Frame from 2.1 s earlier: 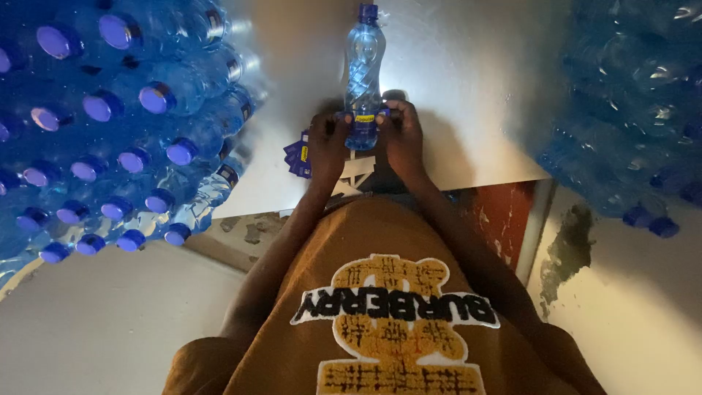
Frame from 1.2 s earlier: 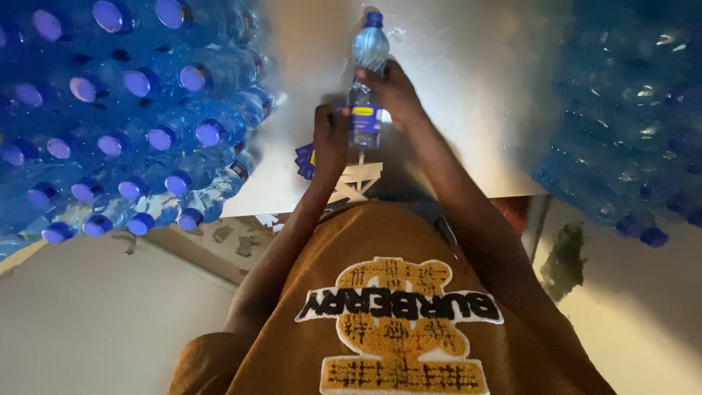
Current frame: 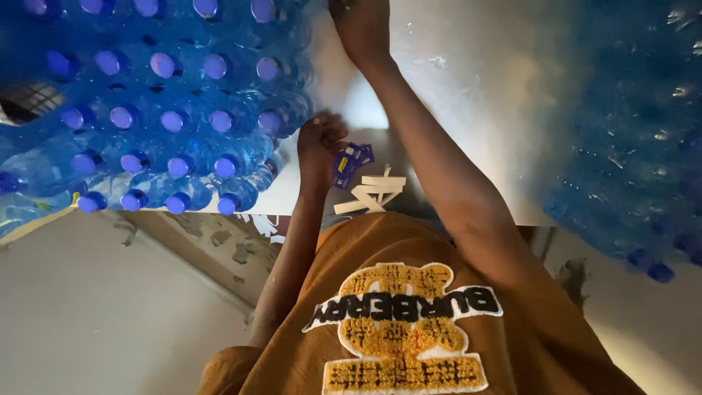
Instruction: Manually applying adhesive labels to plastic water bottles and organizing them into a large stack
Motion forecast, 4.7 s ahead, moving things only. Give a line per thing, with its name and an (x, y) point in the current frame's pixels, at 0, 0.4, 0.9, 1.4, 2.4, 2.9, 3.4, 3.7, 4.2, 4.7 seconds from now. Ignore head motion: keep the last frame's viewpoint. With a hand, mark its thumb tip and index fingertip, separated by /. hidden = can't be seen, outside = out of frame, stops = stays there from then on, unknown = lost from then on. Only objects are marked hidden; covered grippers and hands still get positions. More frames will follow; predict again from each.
clear blue water bottle: hidden hidden hidden hidden hidden hidden hidden hidden (539, 9) (440, 89)
blue and yellow label: hidden (343, 168) (352, 158) (392, 125) (401, 105) (425, 137) (602, 128) (644, 136) (527, 115) (429, 134)
left hand: (319, 120)/(328, 116) (317, 133)/(318, 131) (344, 125)/(352, 118) (386, 109)/(376, 106) (389, 104)/(386, 100) (431, 124)/(433, 116) (420, 157)/(417, 142) (551, 22)/outside (531, 43)/outside (415, 91)/(404, 91)
right hand: outside (348, 160)/(355, 135) (364, 138)/(352, 138) (408, 127)/(410, 124) (444, 137)/(447, 131) (443, 129)/(440, 122) (640, 158)/(644, 153) (651, 173)/(652, 160) (548, 127)/(572, 121) (449, 131)/(451, 128)

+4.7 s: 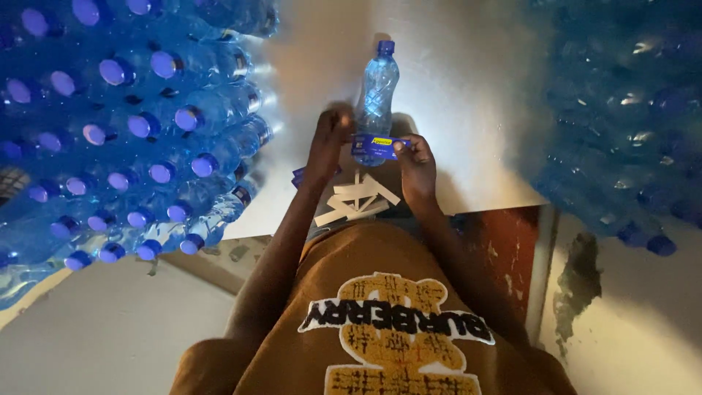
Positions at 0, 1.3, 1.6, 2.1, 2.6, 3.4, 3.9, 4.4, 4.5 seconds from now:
clear blue water bottle: (377, 102) (368, 93) (363, 98) (366, 95) (270, 72) (241, 61) stops
blue and yellow label: (380, 146) (363, 131) (354, 133) (355, 142) hidden hidden hidden hidden hidden
blue and yellow label: hidden hidden hidden hidden hidden (305, 191) (311, 187) (328, 157) (330, 156)
left hand: (348, 111)/(346, 109) (346, 126)/(349, 127) (340, 125)/(338, 128) (334, 119)/(338, 116) (284, 137)/(293, 134) (271, 155)/(273, 155) (313, 153)/(322, 148) (319, 138)/(328, 133) (335, 153)/(334, 139)
right hand: (394, 142)/(397, 139) (378, 110)/(374, 102) (365, 124)/(363, 99) (376, 68)/(359, 71) (263, 95)/(266, 57) (314, 177)/(316, 166) (310, 167)/(307, 171) (335, 150)/(336, 151) (335, 153)/(334, 155)

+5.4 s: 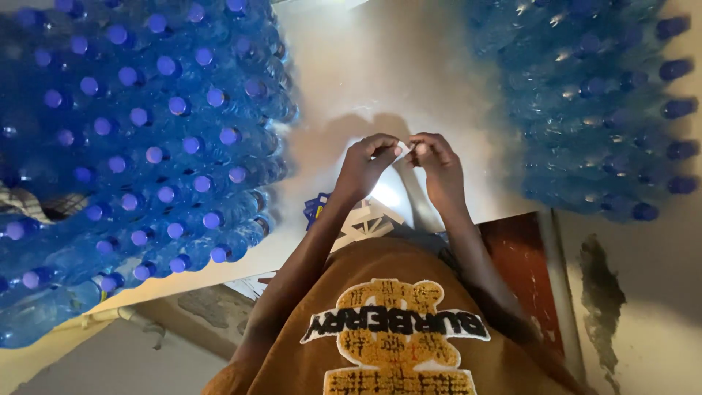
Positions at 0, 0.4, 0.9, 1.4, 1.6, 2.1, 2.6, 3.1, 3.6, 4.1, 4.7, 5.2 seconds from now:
clear blue water bottle: hidden hidden hidden hidden (453, 53) (365, 109) (365, 109) (363, 113) (348, 119) (352, 112) (334, 125) (280, 135)
blue and yellow label: (401, 150) (354, 116) (440, 103) (487, 111) (445, 132) (376, 154) (372, 151) (367, 152) (348, 156) (346, 151) (332, 162) hidden
left hand: (397, 149)/(400, 148) (339, 118)/(342, 112) (421, 141)/(413, 102) (514, 49)/(509, 19) (462, 74)/(446, 65) (364, 142)/(353, 144) (362, 144)/(355, 149) (357, 147)/(351, 148) (333, 144)/(335, 151) (343, 139)/(330, 140) (308, 156)/(306, 158) (297, 201)/(303, 197)
right hand: (419, 145)/(411, 141) (405, 162)/(408, 152) (451, 120)/(458, 114) (516, 114)/(519, 112) (468, 125)/(468, 123) (388, 148)/(389, 147) (383, 140)/(385, 145) (377, 134)/(380, 134) (361, 171)/(350, 146) (366, 87)/(352, 95) (327, 128)/(336, 116) (298, 155)/(299, 118)

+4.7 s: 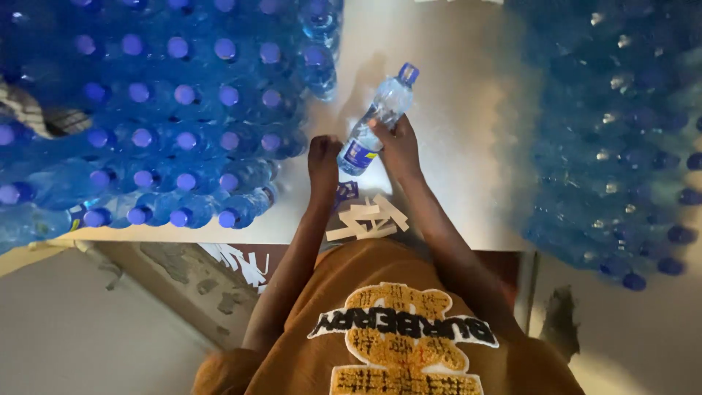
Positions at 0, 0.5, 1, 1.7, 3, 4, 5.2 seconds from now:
clear blue water bottle: (378, 120) (318, 113) stops
blue and yellow label: hidden hidden (327, 207) (351, 199) (429, 193) (434, 194) (483, 212)
left hand: (339, 143)/(336, 143) (324, 188)/(328, 184) outside (351, 200)/(353, 205) (430, 180)/(429, 176) (438, 171)/(439, 173) (483, 208)/(486, 197)
right hand: (367, 120)/(377, 109) (326, 137)/(339, 100) (334, 210)/(338, 185) (355, 178)/(349, 178) (457, 180)/(450, 184) (450, 194)/(446, 193) (498, 211)/(495, 210)

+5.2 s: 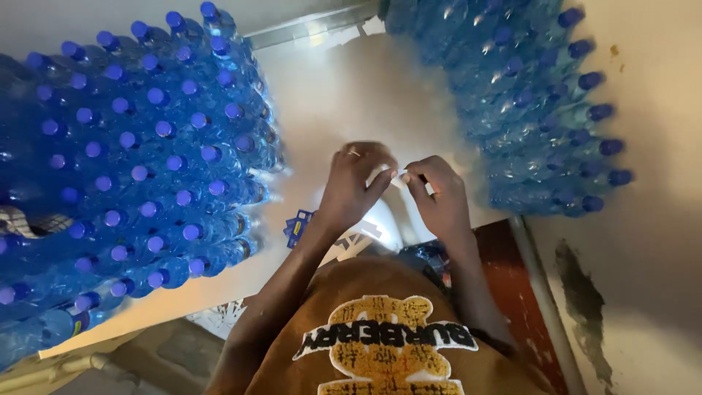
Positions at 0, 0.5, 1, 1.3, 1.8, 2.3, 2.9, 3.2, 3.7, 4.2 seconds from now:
blue and yellow label: (399, 174) (379, 161) (380, 167) (297, 130) (410, 130) (460, 197) (367, 176) (355, 176) (353, 185) (348, 188)
left hand: (397, 170)/(398, 162) (392, 175)/(395, 175) (350, 157)/(354, 160) (288, 131)/(292, 134) (405, 172)/(401, 151) (503, 130)/(497, 101) (350, 157)/(336, 170) (346, 174)/(333, 175) (341, 181)/(337, 189) (334, 177)/(334, 182)
right hand: (409, 168)/(407, 168) (398, 173)/(400, 166) (408, 170)/(414, 166) (391, 187)/(388, 190) (410, 162)/(410, 156) (478, 193)/(477, 187) (380, 174)/(380, 178) (362, 166)/(367, 175) (361, 175)/(365, 182) (358, 181)/(365, 187)

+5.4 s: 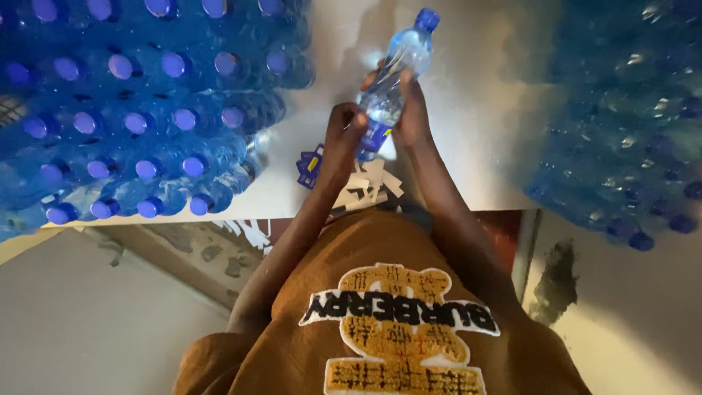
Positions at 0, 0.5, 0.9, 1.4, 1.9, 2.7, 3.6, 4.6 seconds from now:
clear blue water bottle: (393, 86) (291, 111) (291, 110) (291, 110) (291, 110) (291, 110) (291, 110) hidden
blue and yellow label: hidden (312, 171) (313, 171) (318, 167) (347, 158) (443, 190) (453, 187) (551, 176)
left hand: (362, 117)/(362, 112) (289, 137)/(291, 129) (283, 143)/(288, 140) (309, 144)/(322, 145) (340, 136)/(336, 133) (412, 176)/(404, 150) (457, 189)/(456, 186) (488, 185)/(501, 155)
right hand: (406, 71)/(380, 67) (287, 123)/(295, 93) (320, 160)/(323, 147) (317, 150)/(316, 154) (357, 145)/(357, 149) (464, 174)/(459, 175) (453, 185)/(455, 172) (537, 199)/(552, 198)

